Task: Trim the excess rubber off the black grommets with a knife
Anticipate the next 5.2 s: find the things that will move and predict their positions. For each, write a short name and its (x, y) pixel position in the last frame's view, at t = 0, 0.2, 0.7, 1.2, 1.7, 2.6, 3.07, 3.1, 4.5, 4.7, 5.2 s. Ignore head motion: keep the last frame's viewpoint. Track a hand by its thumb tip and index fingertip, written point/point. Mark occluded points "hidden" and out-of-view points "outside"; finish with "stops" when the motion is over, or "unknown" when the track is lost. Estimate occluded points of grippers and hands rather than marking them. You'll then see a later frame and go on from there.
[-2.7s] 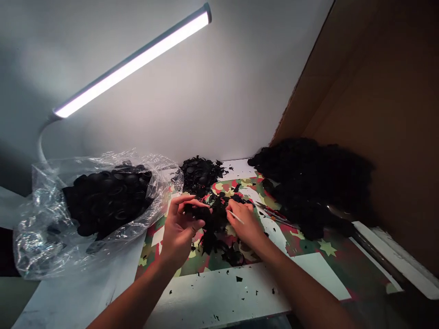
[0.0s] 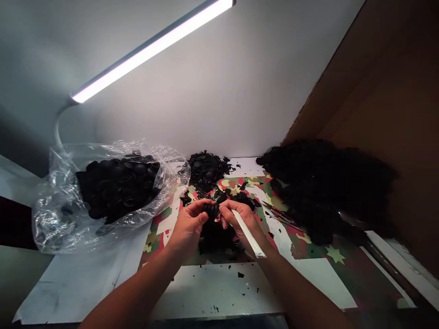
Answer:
white-handled trimming knife: (247, 232) (248, 234) (222, 244) (230, 238) (231, 242) (244, 230) (242, 242) (241, 242) (247, 234) (252, 226) (256, 232)
black rubber grommet: (212, 211) (212, 212) (208, 213) (205, 214) (206, 218) (202, 209) (205, 214) (205, 214) (210, 213) (213, 212) (199, 203)
left hand: (210, 214)/(210, 203) (206, 212)/(209, 204) (212, 215)/(211, 202) (211, 221)/(212, 207) (210, 222)/(211, 216) (202, 210)/(202, 205) (209, 215)/(211, 208) (209, 215)/(211, 208) (214, 218)/(211, 205) (212, 215)/(211, 205) (196, 203)/(198, 198)
right hand: (219, 207)/(221, 220) (219, 208)/(221, 221) (213, 220)/(210, 223) (216, 212)/(213, 210) (212, 217)/(218, 229) (231, 199)/(223, 195) (214, 221)/(212, 222) (214, 221)/(212, 222) (217, 211)/(216, 217) (220, 208)/(221, 219) (230, 202)/(237, 220)

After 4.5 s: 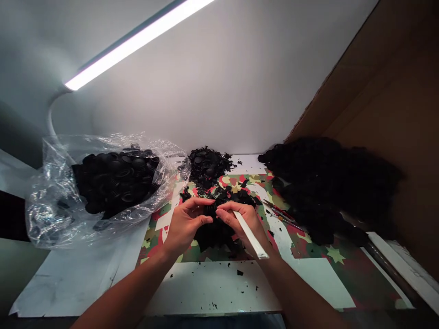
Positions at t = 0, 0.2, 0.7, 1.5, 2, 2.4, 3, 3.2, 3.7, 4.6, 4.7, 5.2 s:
white-handled trimming knife: (249, 233) (254, 225) (258, 232) (228, 229) (233, 236) (236, 235) (249, 218) (245, 219) (233, 222) (251, 222) (250, 222) (244, 228)
black rubber grommet: (211, 211) (214, 210) (199, 200) (213, 216) (212, 217) (211, 217) hidden hidden hidden hidden hidden hidden
black rubber grommet with excess rubber: hidden hidden hidden hidden hidden hidden hidden hidden (216, 217) (206, 201) stops
left hand: (215, 216)/(212, 203) (213, 213)/(211, 203) (196, 201)/(199, 195) (216, 215)/(217, 204) (214, 216)/(214, 208) (207, 214)/(212, 209) (126, 158)/(123, 153) (135, 156)/(132, 154) (216, 208)/(220, 210) (216, 208)/(209, 192) (216, 207)/(208, 195) (216, 207)/(208, 200)
right hand: (218, 209)/(217, 215) (222, 206)/(222, 217) (232, 200)/(239, 219) (221, 216)/(214, 212) (217, 213)/(215, 217) (218, 209)/(216, 211) (236, 194)/(233, 203) (232, 198)/(231, 203) (229, 215)/(221, 217) (226, 208)/(226, 214) (226, 208)/(226, 215) (223, 210)/(221, 217)

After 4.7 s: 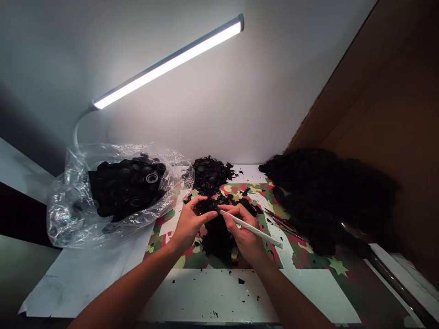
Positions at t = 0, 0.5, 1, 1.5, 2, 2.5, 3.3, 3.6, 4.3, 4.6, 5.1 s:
white-handled trimming knife: (250, 228) (244, 233) (270, 209) (257, 232) (244, 245) (239, 225) (233, 223) (222, 224) (255, 198) (243, 206) (242, 216)
black rubber grommet with excess rubber: (208, 207) (206, 209) (212, 213) (213, 212) (212, 219) (212, 218) (215, 212) (212, 214) (218, 219) (218, 219) (221, 223)
left hand: (217, 213)/(211, 201) (218, 213)/(211, 206) (209, 210)/(213, 205) (221, 220)/(209, 189) (215, 227)/(209, 187) (218, 224)/(206, 185) (217, 216)/(217, 197) (217, 218)/(221, 208) (219, 223)/(219, 221) (219, 220)/(219, 219) (222, 225)/(221, 225)
right hand: (227, 213)/(227, 221) (224, 215)/(222, 222) (256, 205)/(257, 210) (231, 219)/(234, 226) (224, 224)/(221, 230) (236, 213)/(232, 220) (229, 208)/(222, 205) (222, 213)/(220, 218) (242, 200)/(242, 206) (227, 210)/(224, 211) (230, 215)/(232, 222)

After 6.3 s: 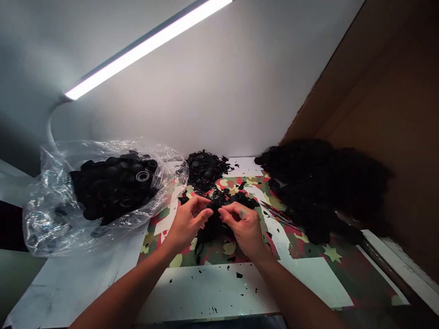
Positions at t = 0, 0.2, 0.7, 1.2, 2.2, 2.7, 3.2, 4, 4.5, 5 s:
white-handled trimming knife: (241, 214) (220, 240) (226, 215) (225, 211) (229, 200) (208, 237) (228, 201) (216, 227) (211, 241) (228, 239)
black rubber grommet with excess rubber: (213, 209) (211, 214) (209, 211) (210, 212) (209, 215) (207, 217) (205, 205) (210, 212) (208, 213) (163, 189)
left hand: (214, 210)/(211, 203) (214, 216)/(212, 206) (211, 216)/(212, 205) (211, 215)/(211, 209) (212, 218)/(215, 214) (213, 222)/(215, 221) (209, 210)/(207, 199) (209, 214)/(214, 212) (208, 211)/(209, 211) (185, 193)/(187, 195)
right hand: (219, 210)/(219, 218) (212, 222)/(211, 229) (217, 215)/(216, 213) (215, 213)/(218, 213) (221, 206)/(226, 218) (213, 220)/(223, 232) (226, 202)/(225, 210) (219, 214)/(221, 220) (217, 218)/(220, 228) (222, 219)/(231, 230)

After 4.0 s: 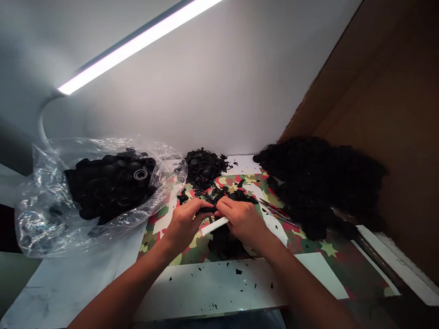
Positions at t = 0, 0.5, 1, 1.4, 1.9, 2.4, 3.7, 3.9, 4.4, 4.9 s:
white-handled trimming knife: (215, 225) (211, 239) (228, 236) (237, 198) (232, 201) (243, 199) (257, 184) (239, 199) (252, 189) (250, 216)
black rubber grommet with excess rubber: (209, 209) (207, 211) (162, 187) (199, 201) (206, 207) (206, 205) hidden hidden hidden hidden
black rubber grommet with excess rubber: hidden hidden hidden hidden hidden hidden hidden hidden (224, 216) (205, 204)
left hand: (208, 211)/(214, 210) (208, 209)/(208, 208) (184, 191)/(187, 193) (203, 204)/(203, 198) (209, 210)/(208, 199) (210, 209)/(207, 197) (126, 152)/(111, 144) (135, 153)/(126, 154) (232, 222)/(230, 210) (218, 211)/(210, 194)
right hand: (218, 211)/(220, 218) (216, 216)/(220, 226) (221, 217)/(230, 227) (223, 198)/(221, 205) (213, 206)/(213, 212) (217, 205)/(216, 214) (244, 183)/(236, 195) (229, 202)/(226, 202) (244, 186)/(233, 200) (224, 205)/(224, 209)

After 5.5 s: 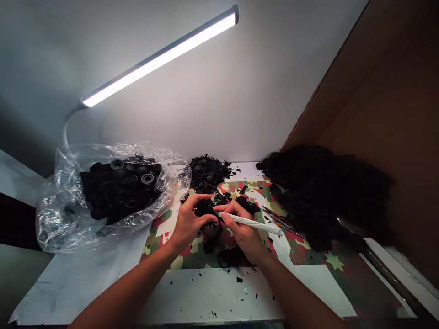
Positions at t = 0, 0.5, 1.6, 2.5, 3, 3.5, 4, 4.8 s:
white-handled trimming knife: (248, 222) (237, 223) (223, 222) (242, 197) (225, 226) (226, 224) (259, 222) (237, 235)
black rubber grommet with excess rubber: (205, 208) (213, 211) (212, 212) (213, 220) (217, 210) stops
left hand: (219, 216)/(212, 198) (221, 219)/(215, 195) (211, 216)/(210, 216) (219, 228)/(213, 230) (213, 210)/(212, 212) (215, 214)/(209, 216) (213, 212)/(205, 218) (217, 217)/(212, 220)
right hand: (224, 212)/(225, 222) (232, 202)/(226, 206) (218, 218)/(218, 220) (239, 197)/(243, 202) (215, 215)/(215, 207) (217, 211)/(217, 206) (235, 202)/(226, 205) (227, 207)/(223, 210)

